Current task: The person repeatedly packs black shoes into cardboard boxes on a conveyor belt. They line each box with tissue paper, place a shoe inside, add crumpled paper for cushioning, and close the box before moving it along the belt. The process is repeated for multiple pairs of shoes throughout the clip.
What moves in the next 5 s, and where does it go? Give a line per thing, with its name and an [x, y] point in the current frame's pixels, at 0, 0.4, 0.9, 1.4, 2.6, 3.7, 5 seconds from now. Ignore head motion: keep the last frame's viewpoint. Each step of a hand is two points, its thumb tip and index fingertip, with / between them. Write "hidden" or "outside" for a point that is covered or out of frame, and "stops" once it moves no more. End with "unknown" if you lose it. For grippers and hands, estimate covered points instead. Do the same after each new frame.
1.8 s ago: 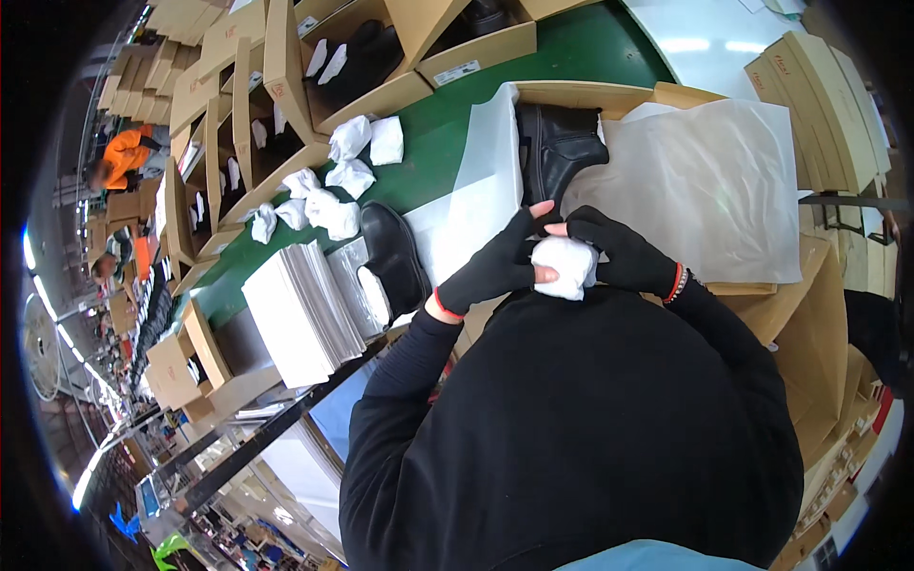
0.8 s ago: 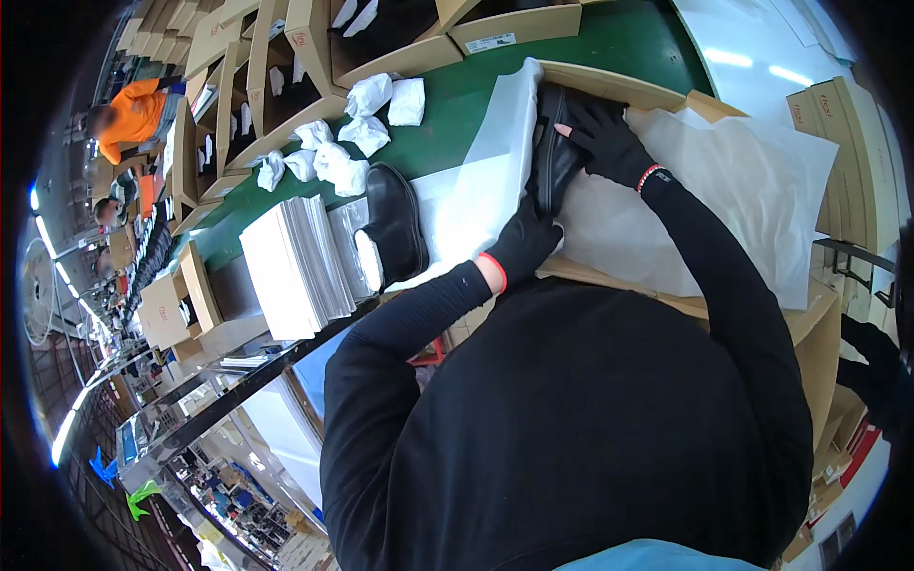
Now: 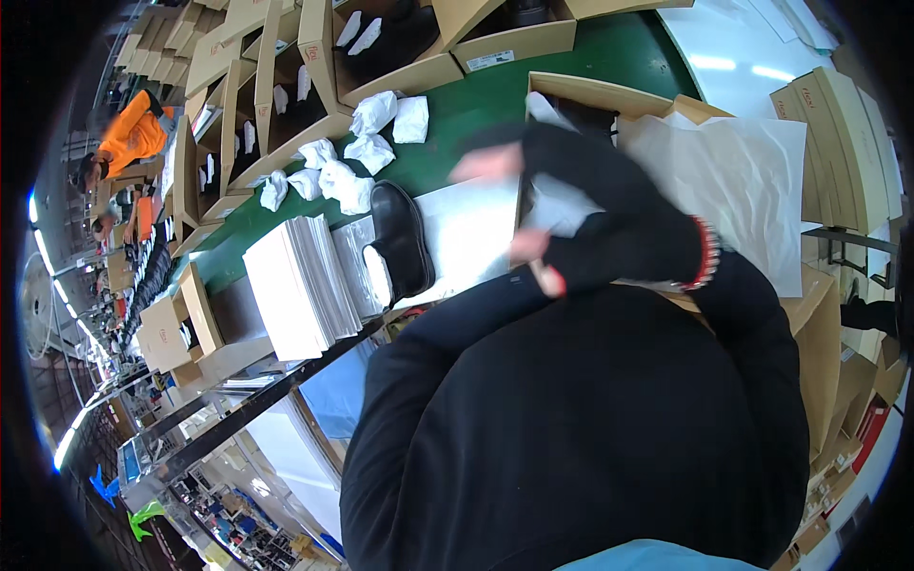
white tissue paper sheet: [700, 193] [646, 196] [544, 222] [544, 222] [701, 215] [726, 209] [718, 213]
black ankle boot: [400, 243] [400, 243] [400, 243] [400, 243] [400, 243] [635, 208] [666, 190]
crumpled paper wad: [356, 196] [356, 196] [356, 196] [356, 196] [356, 196] [356, 196] [619, 189]
white divider sheet: [281, 291] [281, 291] [296, 285] [255, 256] [626, 181] [607, 135] [607, 135]
left hand: [623, 253]/[638, 221] [554, 261]/[556, 241] [276, 282]/[258, 297] [218, 279]/[226, 269] [603, 188]/[587, 132] [613, 222]/[605, 186] [606, 223]/[598, 166]
right hand: [537, 248]/[495, 164] [623, 235]/[610, 162] [582, 221]/[571, 159] [563, 214]/[555, 155] [686, 128]/[689, 107] [813, 181]/[805, 178] [613, 188]/[650, 155]

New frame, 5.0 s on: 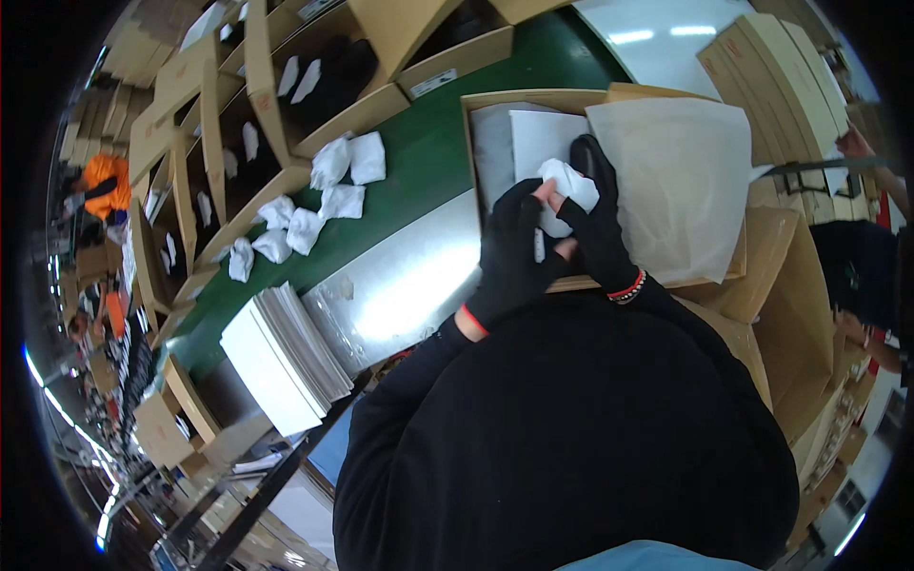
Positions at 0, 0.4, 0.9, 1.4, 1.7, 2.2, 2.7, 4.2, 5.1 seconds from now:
cardboard shoe box: [586, 186] [586, 186] [586, 186] [598, 189] [631, 168] [708, 118] [720, 121] [709, 100] [709, 100]
white tissue paper sheet: [668, 188] [668, 188] [581, 183] [538, 196] [570, 173] hidden hidden hidden hidden
crumpled paper wad: [566, 193] [563, 121] hidden hidden hidden hidden hidden hidden hidden
cardboard shoe box: [454, 54] [454, 54] [454, 54] [454, 54] [454, 54] [454, 54] [454, 54] [481, 45] [580, 167]
left hand: [561, 232]/[539, 180] [565, 134]/[563, 108] [583, 111]/[571, 83] [479, 222]/[452, 182] [515, 218]/[503, 189] [536, 231]/[512, 196] [468, 253]/[450, 233] [371, 210]/[365, 188] [521, 164]/[517, 124]
right hand: [559, 196]/[589, 151] [716, 210]/[757, 192] [571, 247]/[574, 202] [689, 173]/[711, 155] [772, 169]/[780, 161] [686, 160]/[703, 121] [731, 192]/[749, 160] [530, 28]/[509, 15] [538, 259]/[535, 244]

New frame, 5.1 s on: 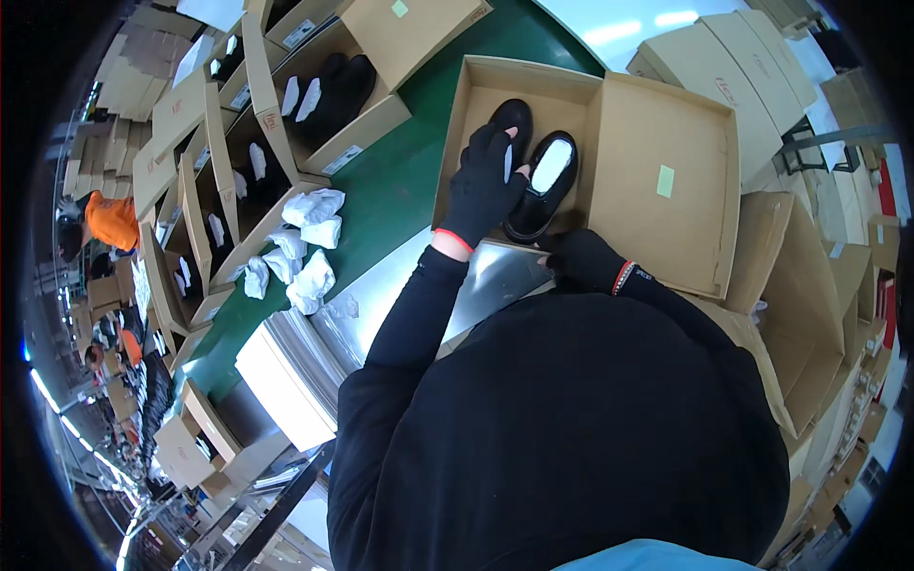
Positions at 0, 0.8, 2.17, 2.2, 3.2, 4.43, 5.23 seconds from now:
cardboard shoe box: [578, 164] [569, 166] [549, 154] [551, 153] [526, 147] [582, 182] [582, 182]
black ankle boot: [503, 140] [496, 136] [336, 321] [336, 321] [361, 327] stops
black ankle boot: [544, 183] [549, 174] [363, 324] [362, 324] [391, 299] stops
white tissue paper sheet: hidden hidden hidden hidden [368, 545] [355, 516] [515, 231]
left hand: [518, 167]/[511, 128] [548, 187]/[541, 147] [371, 346]/[337, 349] [371, 345]/[338, 346] [320, 498]/[326, 502] [365, 459]/[370, 449] [387, 225]/[347, 191]
right hand: [545, 260]/[541, 244] [536, 255]/[529, 247] [555, 236]/[536, 219] [555, 234]/[536, 217] [525, 251]/[512, 241] [358, 387]/[356, 392] [749, 130]/[745, 106]

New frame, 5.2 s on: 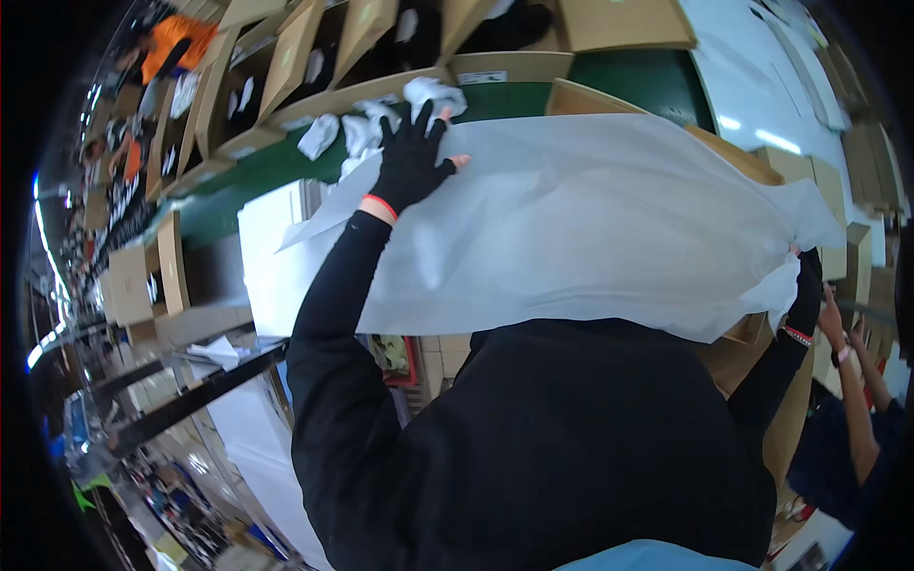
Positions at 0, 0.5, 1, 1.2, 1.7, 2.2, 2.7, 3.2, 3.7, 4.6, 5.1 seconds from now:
cardboard shoe box: [614, 106] [614, 106] [614, 106] [614, 106] [652, 217] [675, 215] [653, 210] [655, 213] [651, 206] [651, 206] [673, 216]
black ankle boot: [377, 241] [377, 241] [377, 241] [377, 241] [377, 241] [377, 241] [377, 241] [377, 241] [377, 241] [446, 240] [641, 206]
white tissue paper sheet: [571, 228] [628, 205] [632, 181] [613, 188] [631, 197] [648, 203] [659, 212] [668, 219] [641, 215] [690, 242] [690, 242]
left hand: [465, 160]/[446, 110] [506, 72]/[497, 58] [547, 164]/[537, 126] [551, 173]/[538, 137] [572, 192]/[560, 155] [569, 225]/[567, 183] [554, 229]/[547, 198] [552, 229]/[546, 204] [368, 301]/[343, 278] [367, 150]/[392, 151] [574, 223]/[563, 198]
right hand: [792, 259]/[799, 239] [806, 303]/[808, 281] [713, 243]/[736, 202] [693, 211]/[700, 185] [570, 96]/[573, 82] [630, 224]/[636, 157] [656, 204]/[685, 165] [646, 228]/[672, 177] [615, 262]/[625, 205] [573, 210]/[553, 176] [659, 204]/[643, 202]

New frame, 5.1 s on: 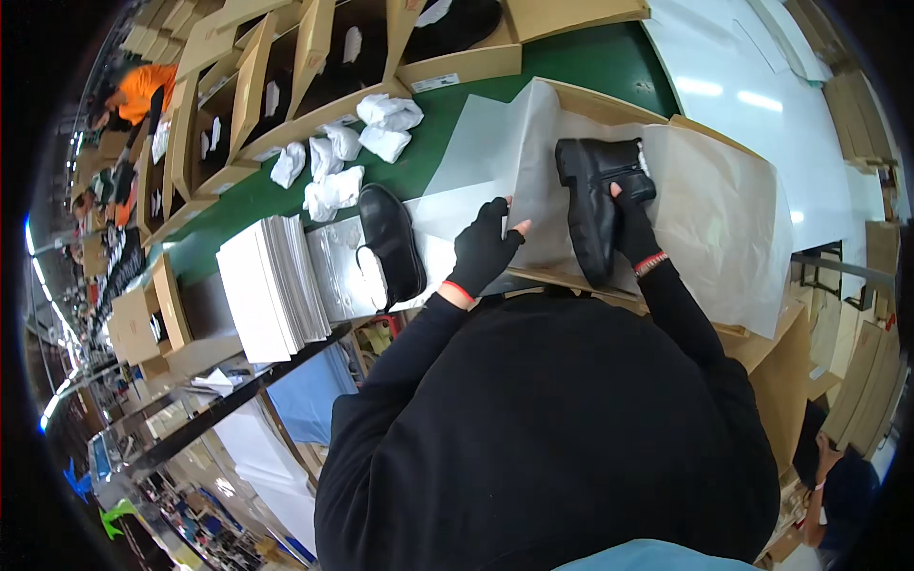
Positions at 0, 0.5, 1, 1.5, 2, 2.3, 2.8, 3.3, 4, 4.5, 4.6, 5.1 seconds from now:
cardboard shoe box: [628, 200] [649, 212] [624, 194] [630, 215] [616, 204] stops
black ankle boot: [597, 193] [582, 160] [566, 165] [566, 165] [566, 165] [566, 165] [566, 165] [549, 162] [549, 160] [547, 164] [547, 164] hidden
white tissue paper sheet: [664, 214] [664, 214] [664, 214] [664, 214] [664, 214] [664, 214] [664, 214] [664, 214] [662, 225] [655, 225] [655, 229] [644, 228]
crumpled paper wad: [341, 188] [341, 188] [331, 195] [341, 174] [494, 285] [521, 289] [542, 254] [546, 257] [517, 250] [517, 250] [517, 250] hidden
left hand: [522, 223]/[509, 198] [534, 233]/[530, 210] [367, 187]/[363, 180] [346, 170]/[336, 164] [475, 283]/[477, 268] [510, 269]/[516, 242] [545, 276]/[546, 224] [537, 252]/[545, 239] [481, 213]/[467, 189] [439, 206]/[426, 193] [443, 200]/[433, 185] [571, 291]/[585, 260]
right hand: [618, 187]/[603, 188] [598, 155]/[579, 153] [561, 297]/[561, 276] [532, 300]/[529, 265] [522, 316]/[506, 244] [548, 318]/[540, 279] [559, 277]/[558, 250] [576, 186]/[560, 147] [571, 202]/[568, 168] [553, 249]/[552, 223] [566, 229]/[564, 199] [555, 226]/[545, 181]

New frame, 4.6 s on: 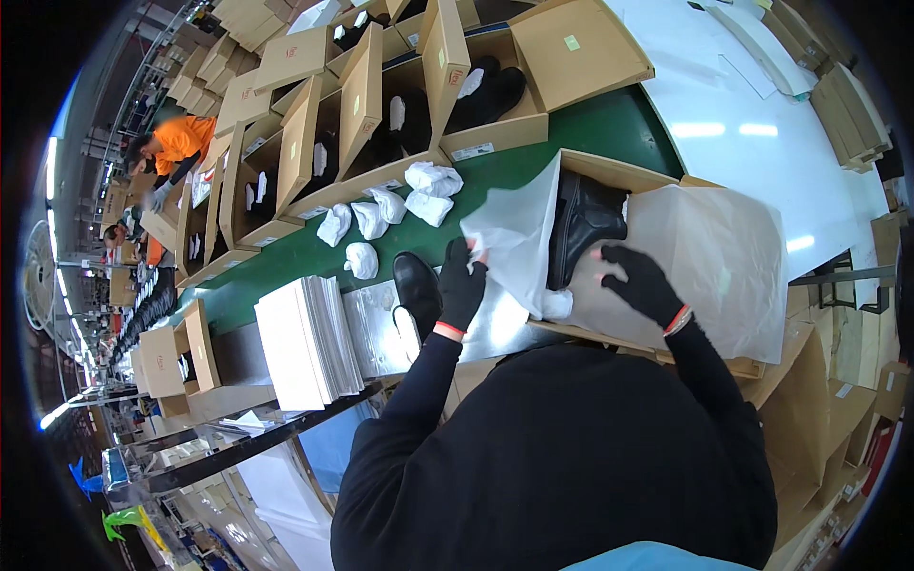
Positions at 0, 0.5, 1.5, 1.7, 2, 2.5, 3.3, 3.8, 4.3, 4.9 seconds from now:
cardboard shoe box: [643, 257] [643, 257] [643, 257] [629, 238] [620, 246] [615, 239] [635, 258] [635, 258] [629, 266] [645, 266]
black ankle boot: [417, 300] [417, 300] [417, 300] [417, 300] [417, 300] [417, 300] [417, 300] [417, 300] [423, 329] [521, 283]
white tissue paper sheet: [678, 271] [669, 271] [635, 273] stops
white divider sheet: [287, 347] [287, 347] [287, 347] [287, 347] [293, 348] [298, 345] [473, 219] [601, 252] [602, 260] [602, 260]
left hand: [485, 260]/[475, 246] [608, 337]/[619, 307] [526, 298]/[523, 290] [399, 278]/[394, 274] [283, 338]/[264, 342] [282, 357]/[266, 365] [430, 237]/[436, 219] [560, 260]/[551, 233] [448, 295]/[427, 253] [514, 295]/[497, 237]
right hand: [600, 280]/[597, 253] [589, 279]/[577, 238] [605, 325]/[608, 301] [608, 326]/[610, 308] [565, 314]/[568, 290] [503, 331]/[517, 310] [596, 305]/[607, 274] [698, 301]/[714, 279] [736, 290]/[767, 283] [752, 287]/[761, 290]

